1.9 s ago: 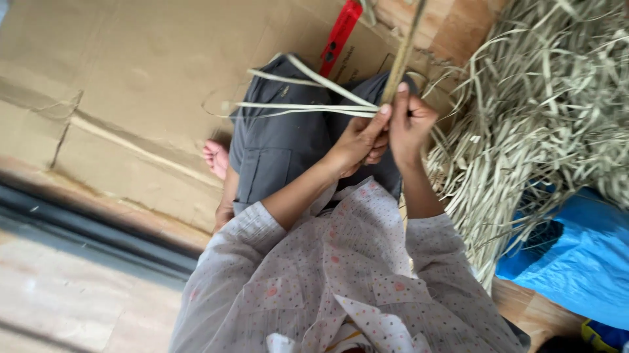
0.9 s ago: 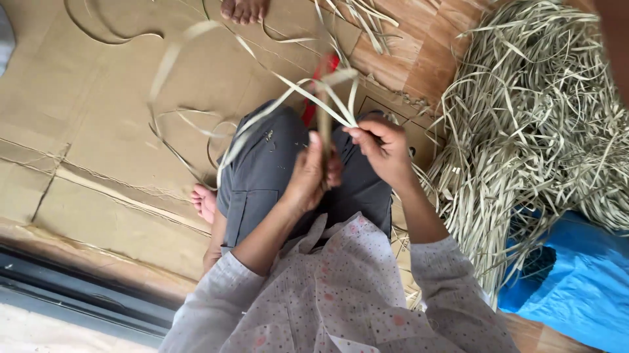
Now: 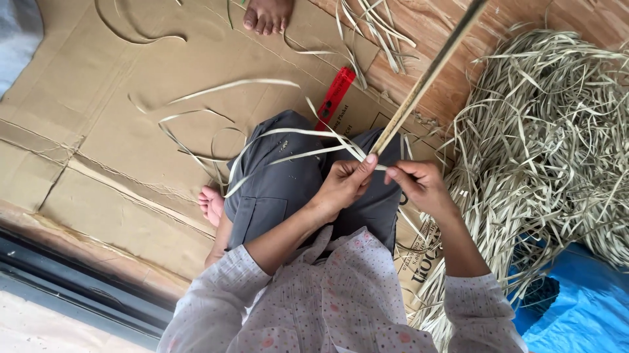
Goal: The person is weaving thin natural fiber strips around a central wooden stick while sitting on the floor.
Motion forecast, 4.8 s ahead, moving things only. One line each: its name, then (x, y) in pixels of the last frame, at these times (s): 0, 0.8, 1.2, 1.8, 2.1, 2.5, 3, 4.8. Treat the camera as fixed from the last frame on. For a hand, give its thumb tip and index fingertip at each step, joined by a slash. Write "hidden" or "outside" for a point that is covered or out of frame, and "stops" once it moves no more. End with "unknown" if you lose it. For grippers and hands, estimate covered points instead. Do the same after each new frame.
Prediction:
flat wooden stick: (423, 83) (346, 67) (303, 64) (390, 132) (414, 72) (340, 65) (257, 52) outside
small bunch of pale fiber strips: (290, 137) (310, 129) (336, 137) (323, 75) (308, 113) (347, 139) (359, 129) outside
left hand: (371, 154)/(361, 186) (321, 129)/(320, 169) (284, 115)/(288, 155) (358, 171)/(361, 192) (365, 142)/(361, 173) (315, 118)/(314, 154) (240, 109)/(244, 139) (302, 55)/(311, 68)
right hand: (389, 169)/(389, 186) (437, 154)/(434, 172) (462, 155)/(459, 169) (414, 144)/(401, 154) (401, 167)/(396, 182) (443, 153)/(436, 166) (487, 151)/(479, 155) outside

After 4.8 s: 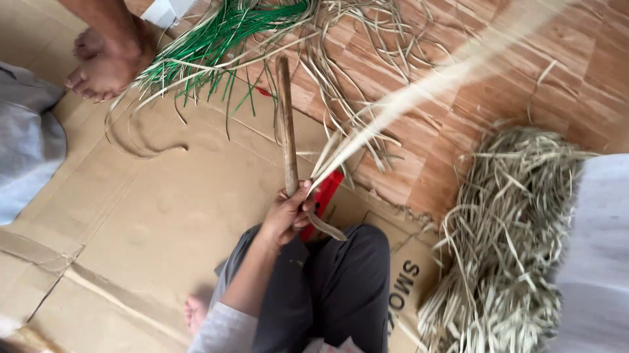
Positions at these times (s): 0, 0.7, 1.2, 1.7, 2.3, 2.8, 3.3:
flat wooden stick: (288, 132) (304, 139) (352, 155) (350, 159) (346, 169) (384, 200) (385, 183)
left hand: (307, 186)/(315, 193) (306, 186)/(326, 195) (340, 204)/(337, 212) (340, 200)/(341, 206) (339, 207)/(338, 216) (364, 244)/(360, 253) (368, 233)/(360, 236)
right hand: outside (515, 255)/(521, 241) outside outside outside (456, 279)/(448, 270) outside

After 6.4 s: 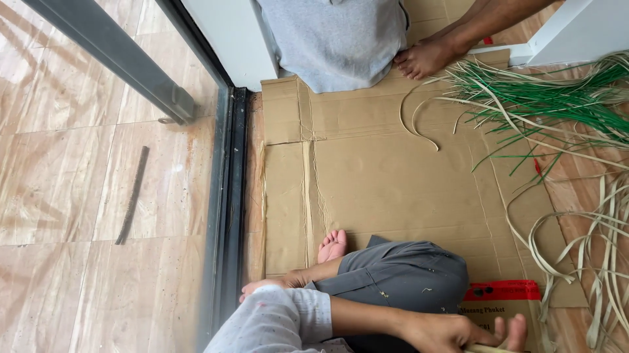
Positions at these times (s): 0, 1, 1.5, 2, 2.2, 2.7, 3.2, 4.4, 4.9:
flat wooden stick: (488, 349) hidden hidden (499, 117) (527, 148) (538, 305) (446, 294) (487, 323) (564, 323)
long split pale fiber strip: hidden (368, 240) (375, 270) (439, 296) (484, 314) (441, 325) (439, 345) (488, 246) (467, 245)
thin fiber sliver: hidden (350, 282) (378, 197) (450, 239) stops
left hand: outside (325, 243)/(325, 242) (307, 166)/(302, 167) (432, 159)/(447, 133) (468, 189)/(482, 160) (445, 301)/(485, 284) (385, 276)/(403, 265) (440, 293)/(425, 293) (485, 330)/(455, 338)
right hand: (505, 332)/(531, 334) outside outside unknown

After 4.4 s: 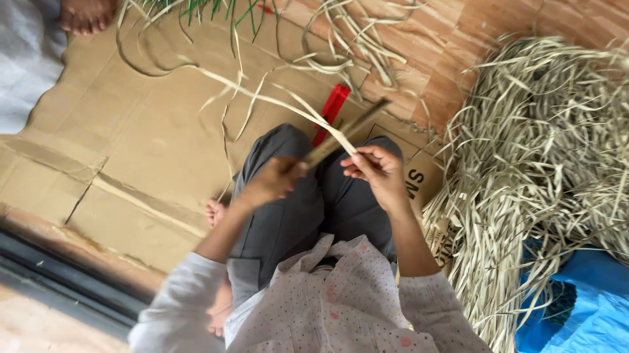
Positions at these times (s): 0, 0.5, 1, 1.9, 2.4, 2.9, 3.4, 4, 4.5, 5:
flat wooden stick: (339, 137) (350, 86) (368, 89) (334, 105) (370, 93) (380, 99) (368, 94) (373, 100) (372, 104) (370, 106)
long split pale fiber strip: (275, 100) (264, 119) (273, 120) (270, 153) (268, 152) (292, 118) (277, 134) (291, 137) (303, 152) (277, 168)
left hand: (302, 162)/(300, 174) (335, 150)/(334, 176) (350, 155)/(352, 173) (337, 164)/(331, 171) (349, 156)/(350, 178) (350, 159)/(346, 182) (346, 156)/(346, 180) (342, 165)/(338, 196) (361, 169)/(346, 175) (349, 164)/(348, 178)
right hand: (356, 156)/(354, 149) (360, 157)/(356, 149) (365, 154)/(359, 155) (381, 147)/(376, 144) (359, 157)/(352, 161) (357, 158)/(355, 161) (355, 162)/(352, 164) (380, 144)/(367, 155) (376, 149)/(367, 150) (358, 155)/(349, 162)

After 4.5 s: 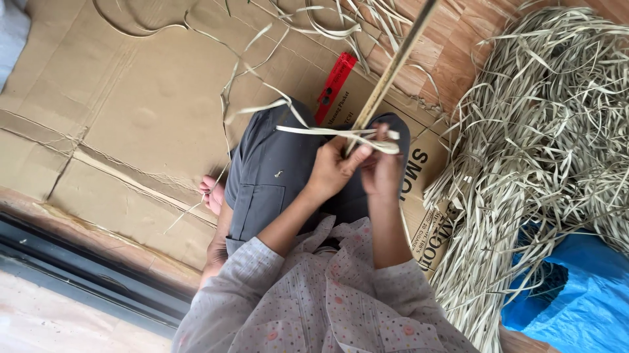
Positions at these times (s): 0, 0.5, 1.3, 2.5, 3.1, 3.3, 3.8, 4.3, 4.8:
flat wooden stick: (389, 76) (386, 79) (382, 71) (381, 76) (356, 74) (346, 73) (364, 71) (405, 86) (403, 65)
long split pale fiber strip: (310, 127) (281, 145) (300, 126) (299, 114) (292, 124) (291, 134) (282, 126) (287, 100) (284, 107)
left hand: (373, 149)/(355, 155) (360, 144)/(357, 158) (354, 146)/(343, 137) (347, 151)/(348, 172) (328, 143)/(335, 168) (319, 138)/(327, 161) (345, 152)/(341, 166) (352, 154)/(334, 167) (352, 146)/(345, 167)
right hand: (388, 126)/(378, 127) (368, 133)/(358, 140) (395, 126)/(387, 122) (369, 138)/(360, 138) (414, 134)/(403, 133) (418, 133)/(408, 132) (375, 133)/(380, 126) (355, 151)/(353, 149) (361, 151)/(359, 146)

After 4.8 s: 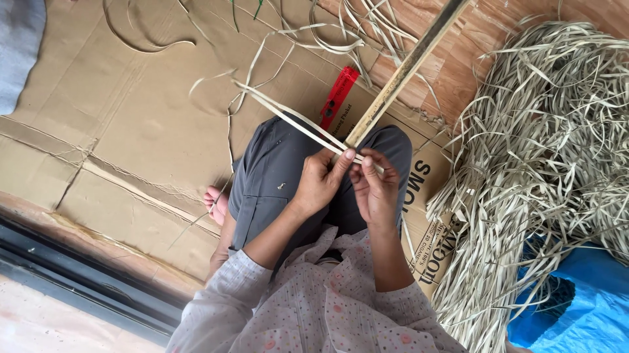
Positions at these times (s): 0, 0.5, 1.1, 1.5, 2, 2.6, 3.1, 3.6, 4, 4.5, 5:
flat wooden stick: (403, 76) (387, 79) (364, 80) (346, 76) (367, 75) (385, 82) (357, 80) (316, 79) (248, 76) (359, 84) (347, 81)
long split pale fiber strip: (290, 116) (304, 132) (307, 129) (305, 126) (308, 140) (321, 141) (325, 147) (351, 148) (352, 135) (308, 155) (335, 152)
left hand: (355, 153)/(347, 173) (347, 155)/(346, 185) (332, 146)/(337, 177) (328, 142)/(327, 165) (346, 149)/(344, 167) (348, 159)/(354, 184) (331, 151)/(341, 171) (294, 136)/(306, 158) (265, 136)/(283, 153) (345, 149)/(350, 182) (328, 148)/(335, 177)
right hand: (363, 158)/(361, 154) (381, 146)/(370, 151) (421, 146)/(411, 155) (419, 143)/(409, 148) (391, 157)/(385, 153) (398, 148)/(388, 158) (404, 146)/(395, 155) (440, 150)/(430, 160) (434, 144)/(424, 154) (361, 150)/(357, 155) (416, 143)/(408, 150)

